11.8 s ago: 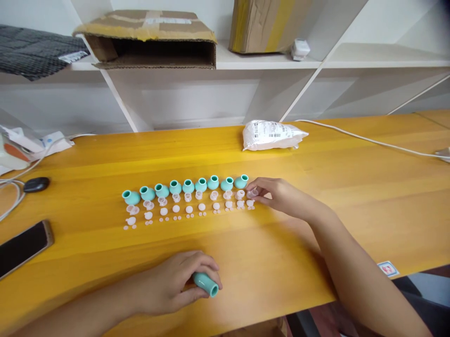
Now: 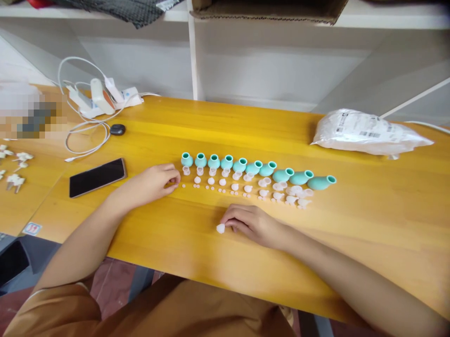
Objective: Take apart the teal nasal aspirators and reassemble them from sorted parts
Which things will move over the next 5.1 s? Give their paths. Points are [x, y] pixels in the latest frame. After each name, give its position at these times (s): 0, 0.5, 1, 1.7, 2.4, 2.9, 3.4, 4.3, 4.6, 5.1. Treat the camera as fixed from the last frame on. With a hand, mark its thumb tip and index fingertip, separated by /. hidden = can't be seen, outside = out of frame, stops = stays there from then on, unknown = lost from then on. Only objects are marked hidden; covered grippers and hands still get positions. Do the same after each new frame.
translucent nozzle tip: [221, 228] [221, 224] [234, 211] [232, 206] [230, 209] [230, 209] [229, 212] [229, 220] [229, 218] [226, 212]
tiny translucent valve: [177, 184] [199, 210] [224, 210] [225, 206] [226, 208] [226, 208] hidden hidden hidden hidden
left hand: [176, 184]/[176, 186] [198, 208]/[200, 210] [229, 211]/[221, 209] [228, 208]/[221, 205] [231, 212]/[222, 208] [231, 209]/[221, 206] [231, 210]/[223, 207] [234, 225]/[231, 218] [232, 223]/[231, 217] [232, 219]/[228, 212]
right hand: [227, 224]/[222, 226] [228, 219]/[226, 222] [246, 201]/[246, 215] [242, 207]/[241, 206] [241, 211]/[240, 212] [241, 210]/[240, 212] [240, 211]/[238, 212] [231, 218]/[232, 222] [230, 221]/[233, 225] [231, 219]/[231, 221]

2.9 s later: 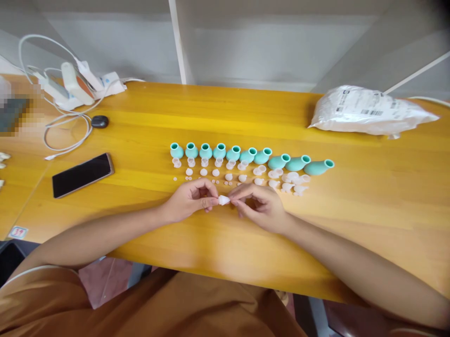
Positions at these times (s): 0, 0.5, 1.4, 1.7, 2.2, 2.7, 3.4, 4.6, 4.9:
translucent nozzle tip: [224, 200] [223, 203] [223, 212] [223, 209] [220, 204] [220, 207] [219, 217] stops
clear plastic connector cup: [176, 163] [176, 163] [176, 163] [176, 163] [176, 163] [176, 163] [176, 163] [215, 205] [222, 220]
left hand: [222, 202]/[213, 199] [223, 202]/[215, 199] [226, 218]/[223, 210] [225, 215]/[224, 209] [224, 211]/[220, 204] [225, 214]/[214, 200] [169, 159]/[173, 157] [206, 207]/[209, 205] [214, 222]/[223, 225]
right hand: [233, 201]/[232, 203] [233, 202]/[231, 203] [224, 210]/[225, 213] [223, 213]/[227, 217] [223, 211]/[224, 213] [223, 219]/[218, 205] [219, 220]/[219, 215] [229, 212]/[224, 205] [228, 229]/[221, 222]

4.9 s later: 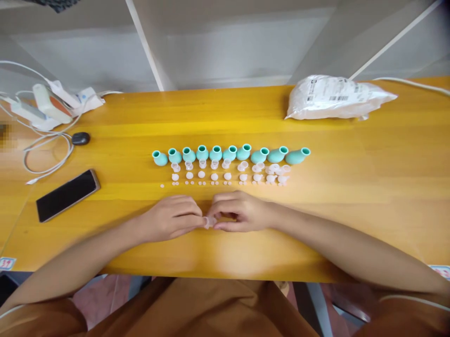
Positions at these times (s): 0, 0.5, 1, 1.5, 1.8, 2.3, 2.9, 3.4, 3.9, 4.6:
clear plastic connector cup: [209, 222] [212, 220] [216, 213] [213, 204] stops
tiny translucent valve: [162, 185] [162, 185] [162, 185] [201, 212] [205, 207] stops
left hand: [202, 225]/[210, 227] [161, 182]/[163, 183] [163, 185]/[159, 189] [201, 214]/[200, 212] [206, 209]/[203, 206] [206, 207]/[204, 204] [205, 206]/[202, 203] [205, 206]/[204, 203] [206, 207]/[204, 204] [208, 212]/[204, 208]
right hand: [215, 231]/[209, 224] [214, 226]/[212, 222] [215, 218]/[213, 215] [211, 213]/[213, 206] [210, 215]/[211, 208] [209, 212]/[209, 207] [208, 210]/[207, 205] [207, 210]/[206, 205] stops

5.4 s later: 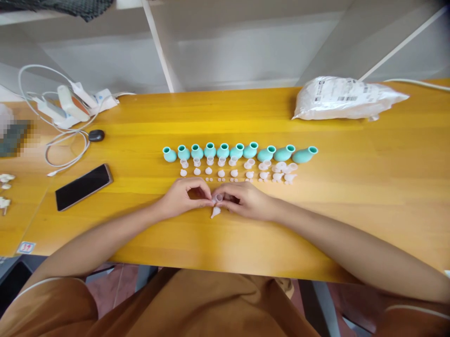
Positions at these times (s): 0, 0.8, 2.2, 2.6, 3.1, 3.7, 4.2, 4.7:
translucent nozzle tip: [216, 212] [215, 211] [209, 194] [210, 197] stops
clear plastic connector cup: [219, 198] [225, 189] [219, 194] [219, 196] stops
left hand: [216, 205]/[210, 201] [218, 217]/[216, 209] [210, 198]/[206, 194] [210, 200]/[206, 197] [210, 200]/[207, 198] [211, 200]/[207, 199] [210, 203]/[210, 196] [211, 206]/[210, 196]
right hand: [216, 204]/[213, 202] [224, 193]/[221, 188] [221, 198]/[220, 194] [221, 200]/[219, 197] [220, 201]/[219, 197] [218, 202]/[219, 200] [218, 204]/[214, 198] [219, 202]/[215, 198]

